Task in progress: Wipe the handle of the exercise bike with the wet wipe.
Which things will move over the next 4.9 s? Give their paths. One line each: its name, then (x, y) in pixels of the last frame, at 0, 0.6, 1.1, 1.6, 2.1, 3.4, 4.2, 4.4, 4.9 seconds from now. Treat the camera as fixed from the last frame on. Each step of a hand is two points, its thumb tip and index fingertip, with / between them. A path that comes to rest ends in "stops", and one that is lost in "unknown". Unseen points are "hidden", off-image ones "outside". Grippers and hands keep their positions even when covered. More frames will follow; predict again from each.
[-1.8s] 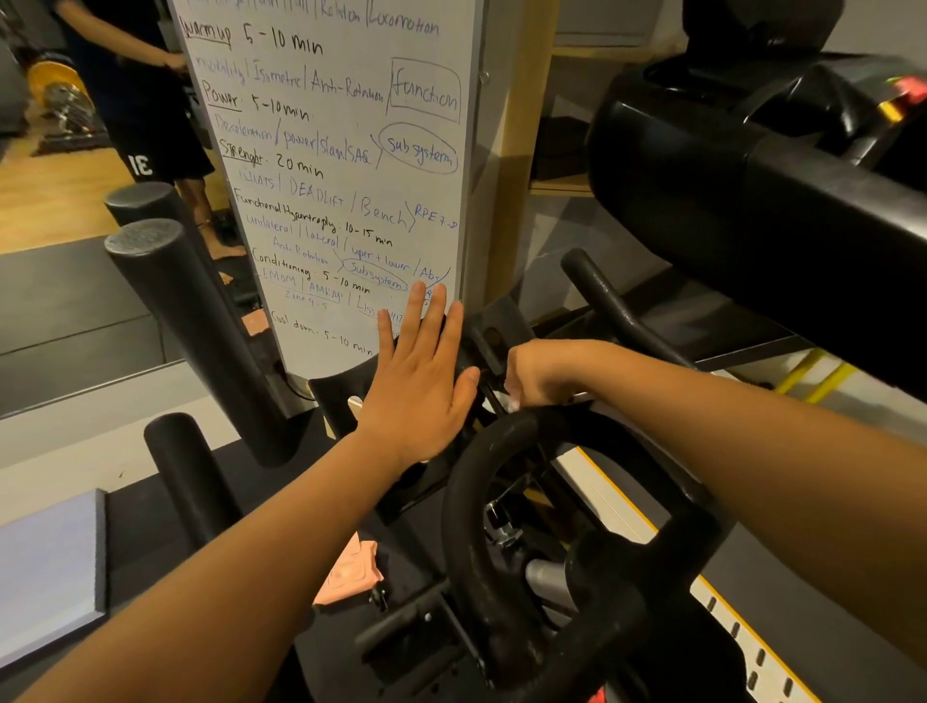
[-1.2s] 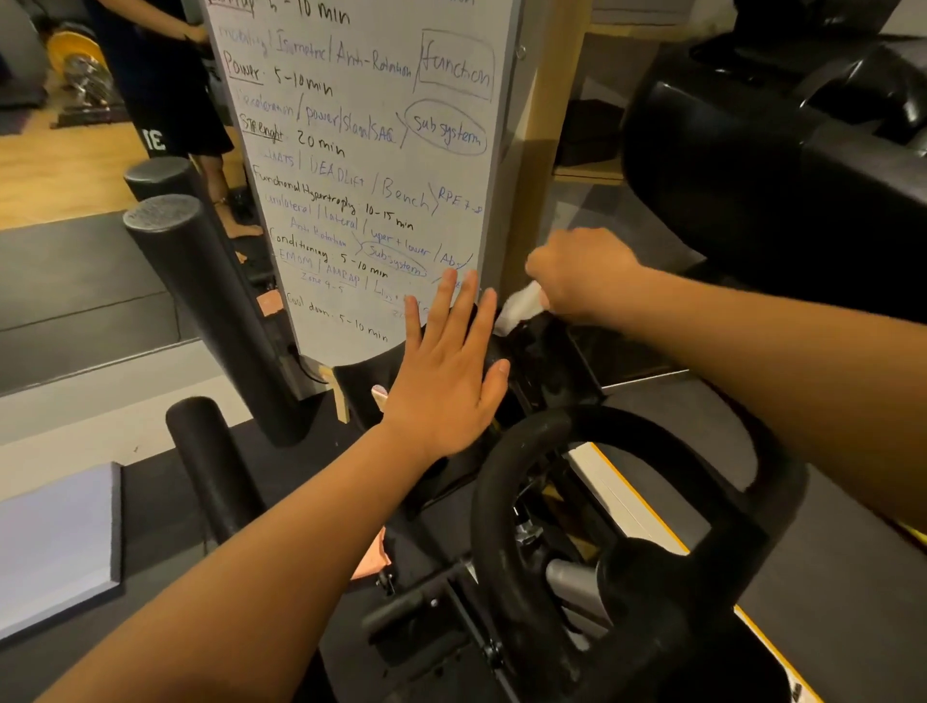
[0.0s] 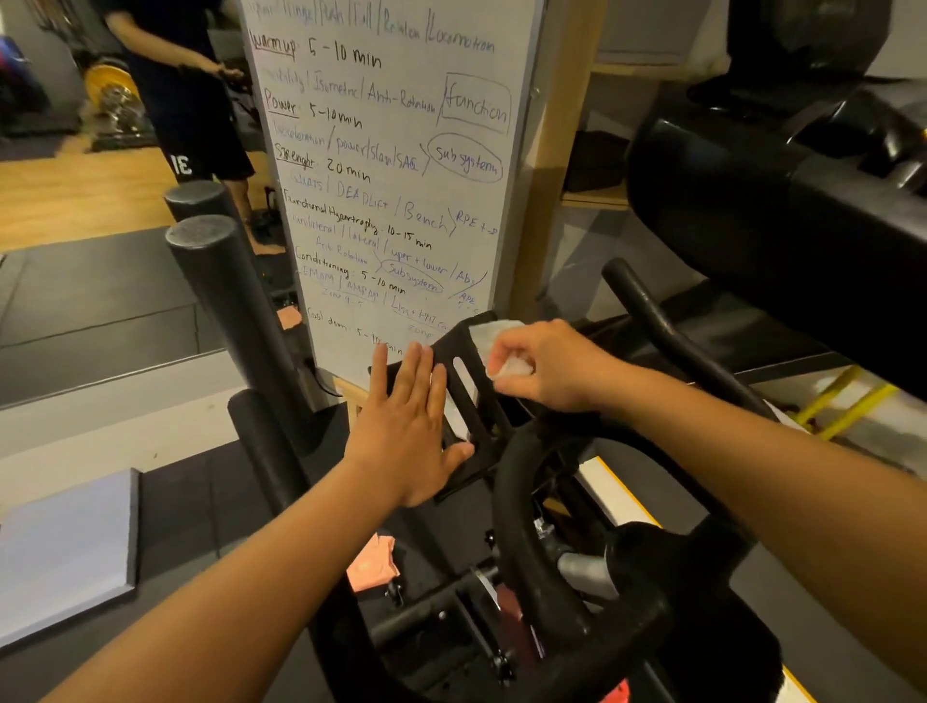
white wet wipe: (497, 346) (417, 408) (444, 440) (463, 414) (483, 387) (489, 311) (538, 384) (537, 363) (563, 390)
left hand: (476, 432)/(445, 354) (442, 481)/(376, 373) (441, 488)/(363, 372) (445, 488)/(368, 372) (482, 483)/(417, 355) (512, 459)/(446, 335) (498, 465)/(467, 346) stops
right hand: (494, 384)/(490, 375) (423, 403)/(424, 396) (438, 406)/(439, 408) (454, 456)/(444, 430) (484, 343)/(478, 338) (506, 319)/(491, 311) (548, 397)/(561, 398) (556, 352)/(552, 360) (600, 400)/(611, 402)

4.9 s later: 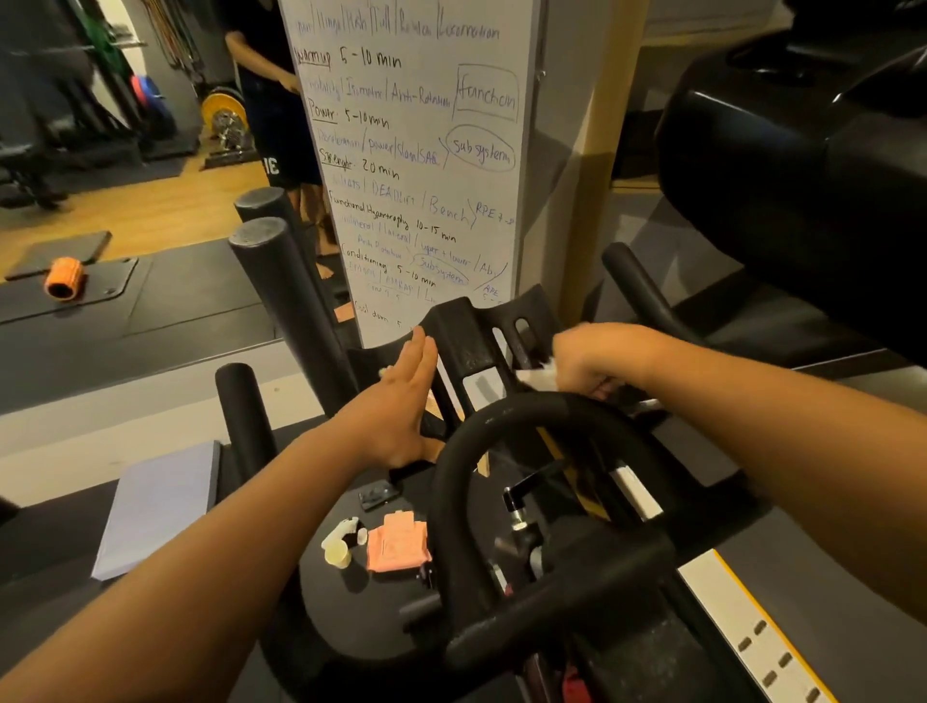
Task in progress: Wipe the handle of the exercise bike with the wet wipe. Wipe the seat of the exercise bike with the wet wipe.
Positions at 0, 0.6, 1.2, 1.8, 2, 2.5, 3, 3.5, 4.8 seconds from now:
white wet wipe: (537, 378) (413, 484) outside outside outside hidden hidden hidden hidden
left hand: (454, 450)/(432, 329) (402, 529)/(436, 490) outside outside outside unknown
right hand: (577, 390)/(586, 393) (434, 475)/(390, 470) outside outside outside unknown

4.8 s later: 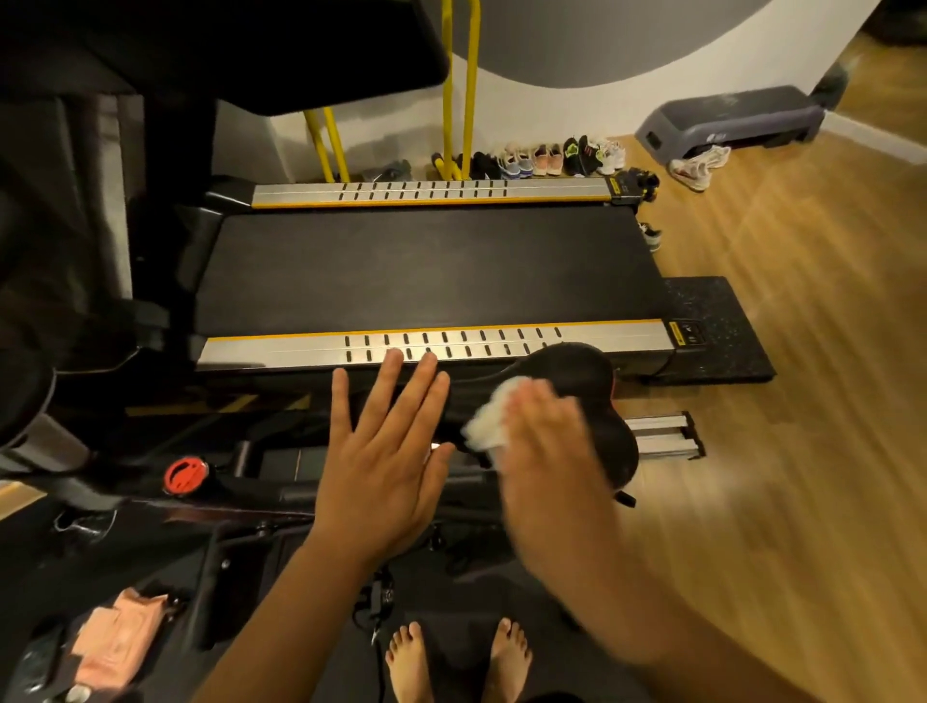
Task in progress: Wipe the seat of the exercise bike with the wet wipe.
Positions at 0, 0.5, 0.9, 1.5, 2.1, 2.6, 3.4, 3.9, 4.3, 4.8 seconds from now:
white wet wipe: (495, 416) (493, 420) (597, 424) (585, 381) (548, 444) (583, 476) (417, 518) (451, 468) (472, 474) (458, 455)
left hand: (445, 439)/(435, 373) (451, 459)/(409, 370) (450, 456)/(409, 366) (436, 444)/(403, 366) (428, 443)/(409, 369) (347, 483)/(344, 418) (394, 485)/(401, 483) (424, 447)/(419, 416) (484, 513)/(476, 448) (489, 501)/(485, 429)
right hand: (501, 467)/(509, 399) (499, 481)/(508, 399) (596, 432)/(600, 405) (597, 390)/(592, 356) (542, 475)/(556, 418) (592, 507)/(598, 445) (466, 480)/(425, 483) (481, 481)/(464, 460) (527, 517)/(515, 486) (498, 539)/(497, 504)

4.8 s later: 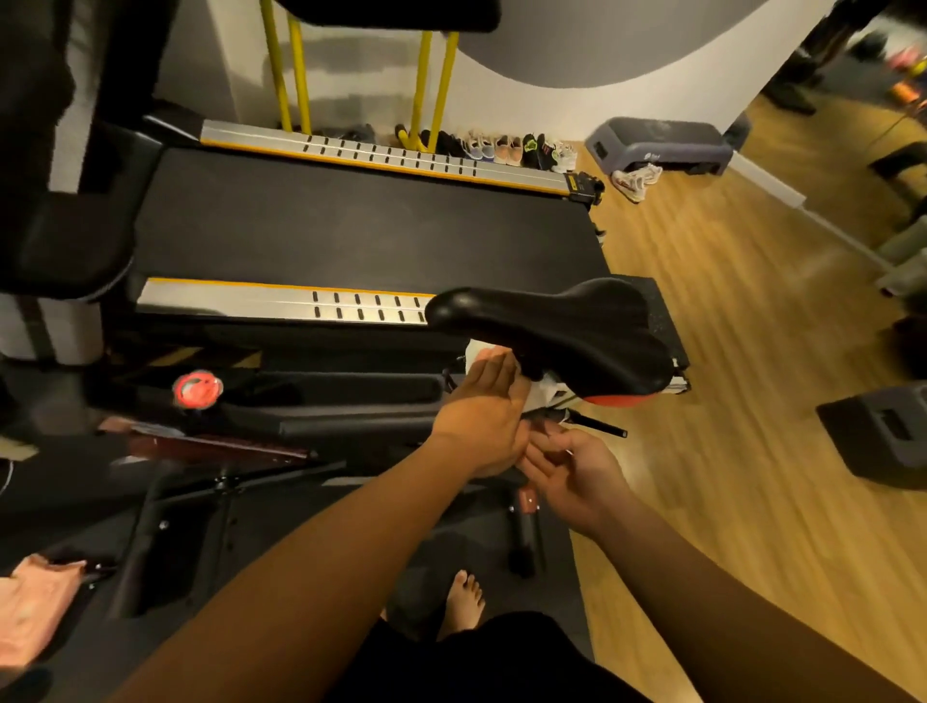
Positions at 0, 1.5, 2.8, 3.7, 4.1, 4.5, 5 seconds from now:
white wet wipe: (503, 374) (644, 373) (614, 376) (646, 365) (645, 387) (677, 360) (708, 363)
left hand: (533, 413)/(528, 352) (644, 440)/(646, 376) (628, 455)/(593, 419) (668, 415)/(614, 392) (661, 419)/(615, 393) (669, 423)/(626, 400) (655, 450)/(619, 424)
right hand: (539, 447)/(531, 421) (772, 516)/(740, 494) (612, 397)/(600, 364) (648, 339)/(631, 359) (653, 382)/(624, 365) (686, 371)/(664, 342) (720, 361)/(702, 359)

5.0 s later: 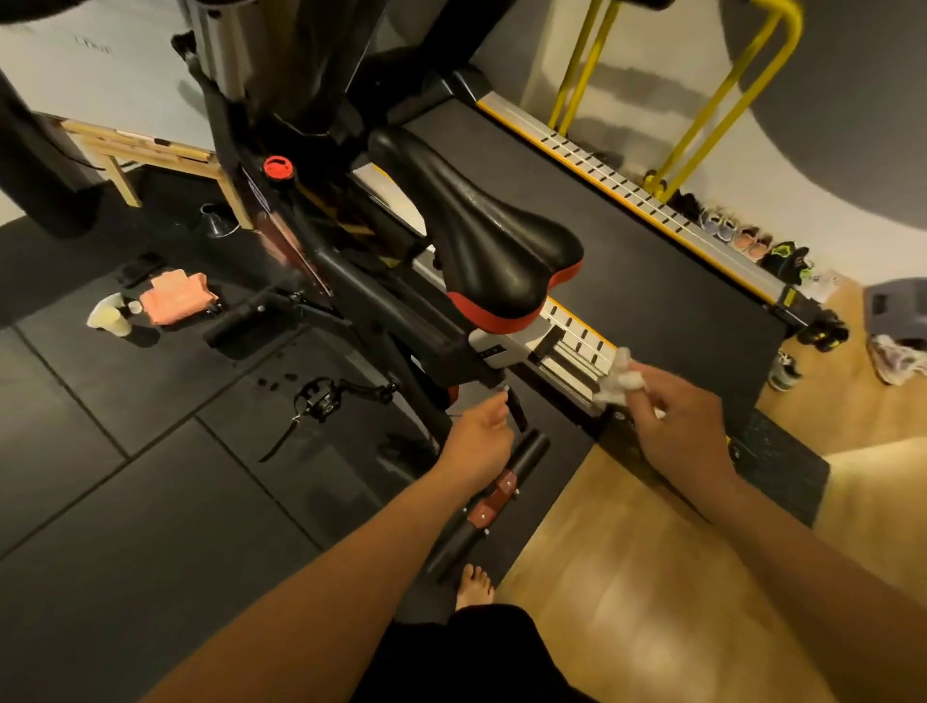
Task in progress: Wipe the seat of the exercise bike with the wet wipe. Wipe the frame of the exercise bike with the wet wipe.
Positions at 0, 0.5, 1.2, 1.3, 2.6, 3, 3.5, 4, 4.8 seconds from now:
white wet wipe: (620, 381) (487, 334) (511, 352) (577, 402) (540, 435) (412, 384) (98, 316) (59, 248) (130, 187)
left hand: (507, 423)/(504, 387) (403, 379)/(415, 373) (413, 377)/(427, 371) (441, 383)/(453, 379) (524, 416)/(530, 412) (385, 349)/(391, 347) (45, 271)/(77, 233) (34, 157)/(73, 164) (98, 154)/(118, 138)
right hand: (632, 386)/(619, 377) (519, 340)/(505, 343) (547, 351)/(528, 378) (571, 389)/(564, 413) (607, 421)/(557, 418) (465, 383)/(453, 374) (158, 302)/(165, 307) (65, 232)/(77, 233) (151, 166)/(152, 167)

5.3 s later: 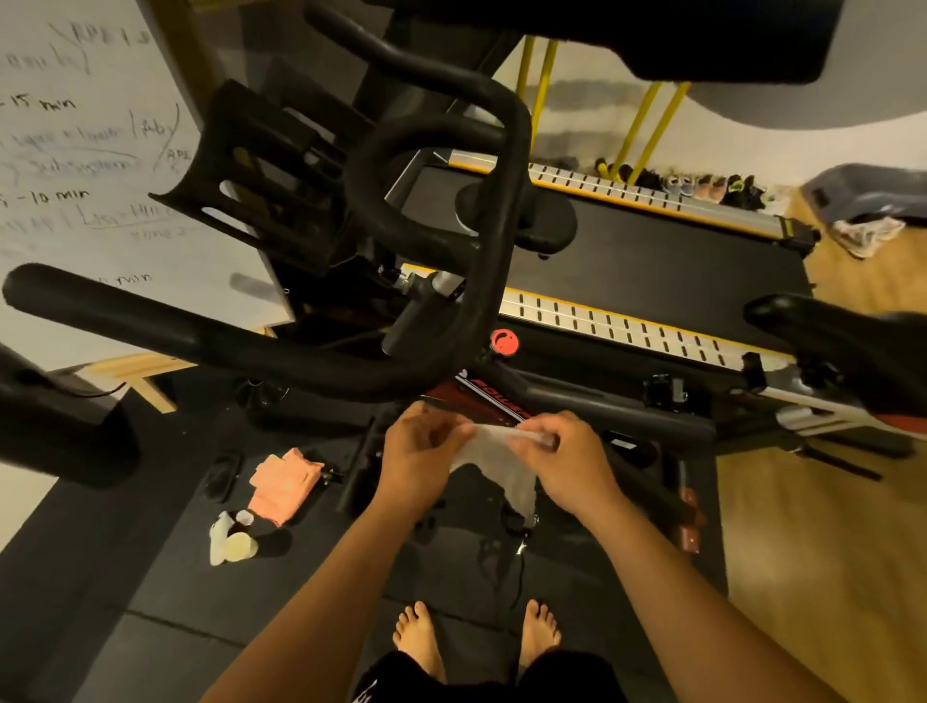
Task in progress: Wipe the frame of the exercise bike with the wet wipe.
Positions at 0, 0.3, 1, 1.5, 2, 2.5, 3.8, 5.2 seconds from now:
white wet wipe: (500, 459) (519, 433) (471, 293) (477, 301) (489, 258) (471, 303) (437, 313) (454, 351)
left hand: (466, 424)/(463, 420) (481, 396)/(485, 411) (434, 290)/(431, 269) (450, 300)/(446, 272) (483, 289)/(492, 261) (476, 333)/(465, 291) (421, 321)/(424, 300) (461, 385)/(456, 353)
right hand: (514, 438)/(514, 424) (545, 410)/(537, 406) (502, 270)/(511, 272) (503, 272)/(509, 284) (516, 252)/(521, 260) (495, 307)/(500, 308) (453, 338)/(438, 312) (477, 398)/(470, 367)

